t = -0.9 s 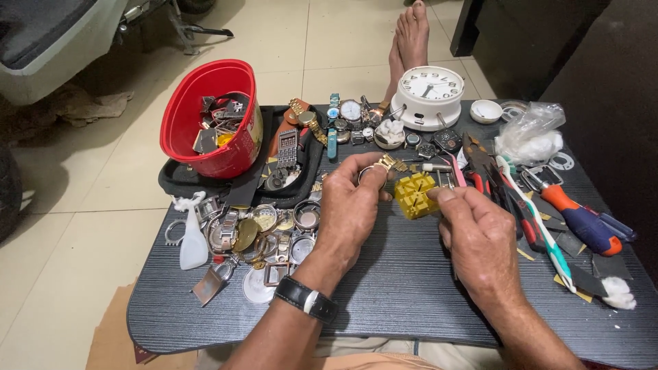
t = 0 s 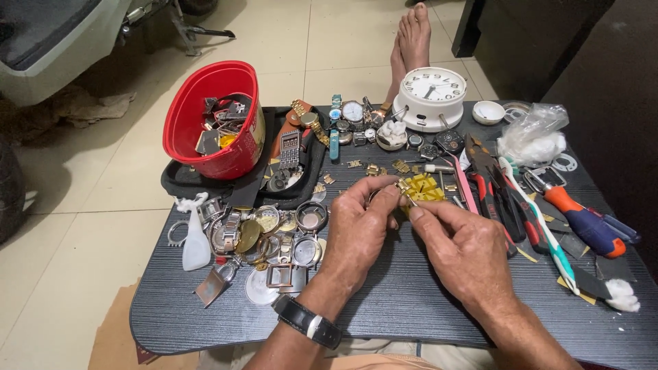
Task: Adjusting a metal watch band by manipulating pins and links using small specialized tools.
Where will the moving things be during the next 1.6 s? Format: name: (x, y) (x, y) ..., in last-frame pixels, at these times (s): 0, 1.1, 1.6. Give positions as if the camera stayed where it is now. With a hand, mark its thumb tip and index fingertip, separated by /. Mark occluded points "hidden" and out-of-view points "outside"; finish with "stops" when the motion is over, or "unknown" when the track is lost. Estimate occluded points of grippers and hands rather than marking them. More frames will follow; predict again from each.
gold metal-band wristwatch: (389, 191) (399, 203) (387, 186)
thin metal pin tool: (413, 201) (429, 197) (445, 186)
left hand: (396, 194)/(400, 181) (413, 209)/(412, 200) (396, 185)/(398, 173)
right hand: (419, 216)/(416, 210) (435, 214)/(429, 207) (453, 203)/(455, 188)

